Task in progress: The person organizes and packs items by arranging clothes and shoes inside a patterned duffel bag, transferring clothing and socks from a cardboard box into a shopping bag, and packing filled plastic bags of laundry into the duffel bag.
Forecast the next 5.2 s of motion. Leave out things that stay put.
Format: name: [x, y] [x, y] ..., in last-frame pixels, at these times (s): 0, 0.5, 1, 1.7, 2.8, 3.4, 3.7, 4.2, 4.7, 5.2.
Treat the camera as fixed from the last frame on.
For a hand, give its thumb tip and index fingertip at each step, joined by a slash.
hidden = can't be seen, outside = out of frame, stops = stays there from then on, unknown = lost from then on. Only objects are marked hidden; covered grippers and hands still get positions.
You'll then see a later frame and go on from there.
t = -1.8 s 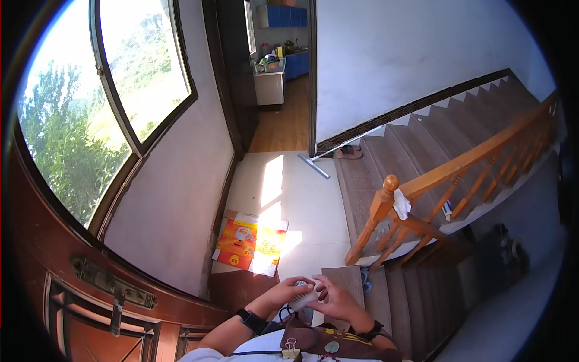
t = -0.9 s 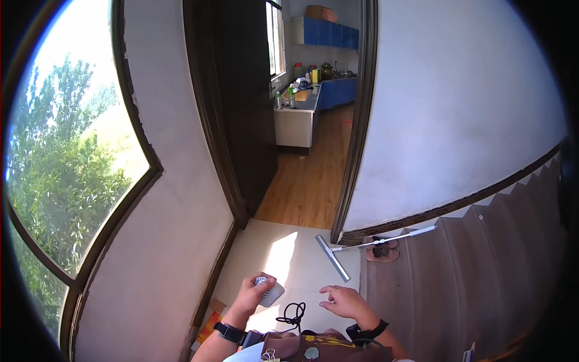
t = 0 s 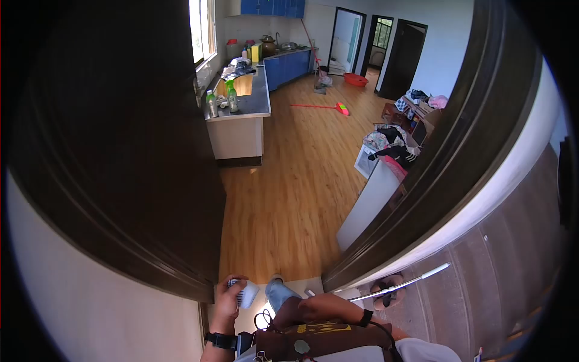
small white scrub brush: [244, 292] [238, 170] [294, 122] [334, 103] [391, 151] stops
patterned duffel bag: [391, 140] [391, 140] [391, 140] [391, 140] [392, 137] [392, 141] [399, 130] [395, 135] stops
white sneaker: hidden hidden hidden hidden [400, 139] [400, 139] [400, 139] [398, 138] [393, 131] [383, 129]
left hand: [244, 283]/[246, 280] [246, 144]/[248, 146] [302, 103]/[303, 105] [342, 91]/[343, 96] [382, 126]/[379, 127] [386, 130]/[384, 131] [399, 114]/[398, 116] [389, 125]/[388, 126] [389, 119]/[390, 119] [387, 129]/[384, 132]
right hand: [305, 316]/[301, 305] [278, 161]/[277, 156] [317, 129]/[319, 129] [355, 111]/[357, 113] [390, 140]/[395, 147] [400, 147]/[399, 150] [410, 142]/[409, 145] [392, 138]/[399, 140] [393, 129]/[396, 138] [387, 134]/[387, 141]

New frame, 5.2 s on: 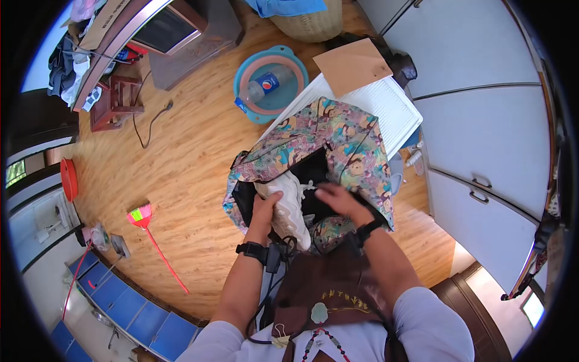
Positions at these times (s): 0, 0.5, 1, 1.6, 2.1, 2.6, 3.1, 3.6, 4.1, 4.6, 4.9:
patterned duffel bag: [315, 167] [324, 138] [325, 141] [331, 161] [336, 152] [336, 152] [336, 152] [336, 152] [336, 152] [328, 157] [323, 159]
white sneaker: [287, 208] [291, 157] [290, 209] [258, 241] [264, 242] [282, 260] [430, 255] [479, 281] [464, 288] [308, 280] [284, 264]
white sneaker: hidden [361, 102] [364, 125] [364, 140] hidden hidden hidden hidden hidden hidden hidden
small green and white packet: hidden hidden hidden hidden [311, 195] [403, 196] [518, 277] hidden hidden hidden hidden
left hand: [279, 193]/[273, 187] [282, 143]/[272, 127] [277, 197]/[285, 194] [241, 226]/[256, 217] [254, 235]/[262, 227] [240, 226]/[264, 213] [400, 208]/[397, 188] [459, 235]/[447, 224] [420, 236]/[409, 211] [269, 234]/[278, 221] [257, 234]/[267, 226]
right hand: [317, 197]/[322, 184] [365, 120]/[379, 102] [359, 118]/[363, 109] [369, 162]/[376, 143] [314, 199]/[316, 188] [400, 203]/[404, 196] [524, 275]/[519, 272] [537, 273]/[536, 270] [466, 259]/[464, 253] [371, 234]/[374, 214] [351, 214]/[344, 204]

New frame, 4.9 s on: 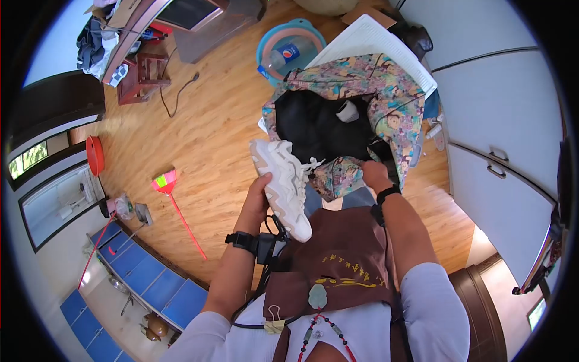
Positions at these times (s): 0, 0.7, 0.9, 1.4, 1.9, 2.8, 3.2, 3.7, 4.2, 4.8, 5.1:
patterned duffel bag: [344, 125] [356, 133] [359, 133] [361, 131] [361, 135] [339, 96] [362, 73] [348, 91] [343, 90] [356, 92] [363, 95]
white sneaker: [284, 187] [337, 153] [346, 136] [335, 89] stops
left hand: [268, 173]/[279, 171] [331, 128]/[341, 135] [339, 116]/[342, 122] [304, 133]/[283, 123] [300, 132]/[299, 130] [238, 117]/[232, 98] [270, 96]/[262, 89] [226, 171]/[231, 172] [200, 189]/[205, 189] [142, 150]/[145, 149] [107, 145]/[110, 144]
right hand: [365, 171]/[358, 161] [378, 225]/[373, 217] [392, 228]/[384, 219] [416, 213]/[406, 208] [412, 220]/[406, 214] [414, 219]/[401, 220] [415, 162]/[405, 158] [337, 191]/[338, 185] [330, 182]/[329, 176] [283, 171]/[288, 174] [161, 113]/[165, 103]

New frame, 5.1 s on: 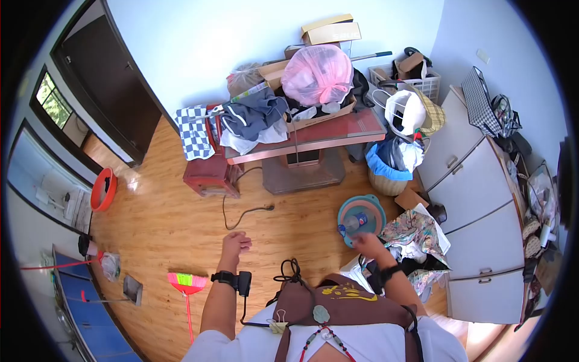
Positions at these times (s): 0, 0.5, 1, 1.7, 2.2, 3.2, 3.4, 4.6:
patterned duffel bag: [409, 249] [409, 249] [409, 249] [409, 249] [409, 249] [409, 249] [409, 249] [409, 263]
filled pink plastic bag: [318, 76] [318, 76] [316, 75] [325, 52] [363, 182] [373, 255] [379, 255] [418, 268]
gray-blue drawstring garment: [253, 113] [253, 113] [253, 113] [252, 100] [258, 103] [331, 88] [390, 148] [421, 254]
left hand: [243, 233]/[244, 234] [234, 174]/[235, 175] [269, 121]/[256, 94] [238, 92]/[238, 86] [254, 114]/[254, 102] [294, 73]/[296, 65] [372, 122]/[379, 114] [421, 243]/[425, 238]
right hand: [355, 244]/[354, 238] [332, 97]/[342, 96] [325, 78]/[335, 80] [349, 27]/[347, 25] [395, 167]/[403, 167] [384, 264]/[386, 265] [385, 268]/[385, 270] [411, 298]/[415, 298]

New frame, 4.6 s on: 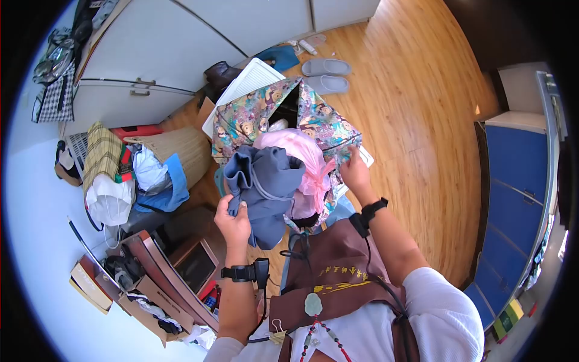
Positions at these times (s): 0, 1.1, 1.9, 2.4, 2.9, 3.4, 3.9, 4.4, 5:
patterned duffel bag: [288, 136] [279, 141] [271, 141] [264, 146] [264, 146] [264, 146] [264, 146] [282, 138] [276, 140]
filled pink plastic bag: [299, 167] [299, 167] [299, 167] [293, 149] [297, 149] [352, 130] [344, 130] [351, 131] [351, 131]
gray-blue drawstring garment: [262, 188] [275, 174] [273, 181] [266, 189] [272, 188] [306, 163] [312, 154] [297, 163] [293, 160]
left hand: [243, 203]/[234, 197] [273, 196]/[261, 179] [268, 200]/[259, 186] [276, 212]/[256, 192] [272, 203]/[266, 194] [305, 168]/[298, 161] [300, 154]/[292, 150] [251, 186]/[245, 187] [271, 155]/[262, 151]
right hand: [342, 164]/[343, 151] [304, 120]/[311, 116] [337, 129]/[339, 123] [297, 170]/[315, 152] [306, 168]/[310, 164] [347, 149]/[354, 145] [331, 158]/[348, 131] [314, 154]/[310, 125] [310, 158]/[308, 130]

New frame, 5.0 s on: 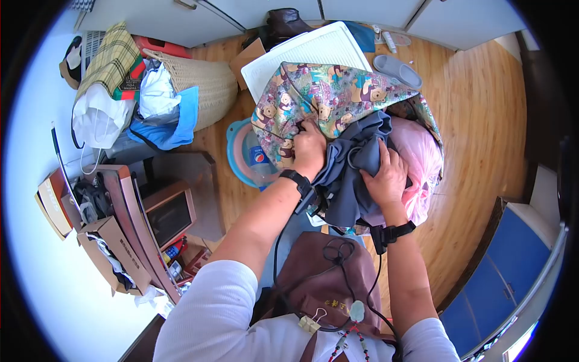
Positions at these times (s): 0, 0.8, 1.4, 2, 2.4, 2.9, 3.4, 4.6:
patterned duffel bag: [342, 131] [353, 126] [359, 131] [333, 117] [314, 112] [332, 117] [346, 120] [338, 125]
gray-blue drawstring garment: [353, 167] [356, 169] [353, 164] [345, 180] [338, 180] [346, 183] [347, 184] [320, 195]
left hand: [316, 140]/[307, 130] [278, 109]/[273, 111] [295, 95]/[290, 96] [313, 106]/[300, 106] [289, 106]/[277, 102] [305, 96]/[291, 74] [307, 101]/[298, 88] [110, 183]/[113, 182]
right hand: [366, 171]/[382, 140] [368, 173]/[385, 142] [355, 165]/[352, 139] [333, 103]/[338, 87] [323, 98]/[328, 80] [328, 108]/[329, 86] [332, 131]/[328, 116] [348, 207]/[351, 184]

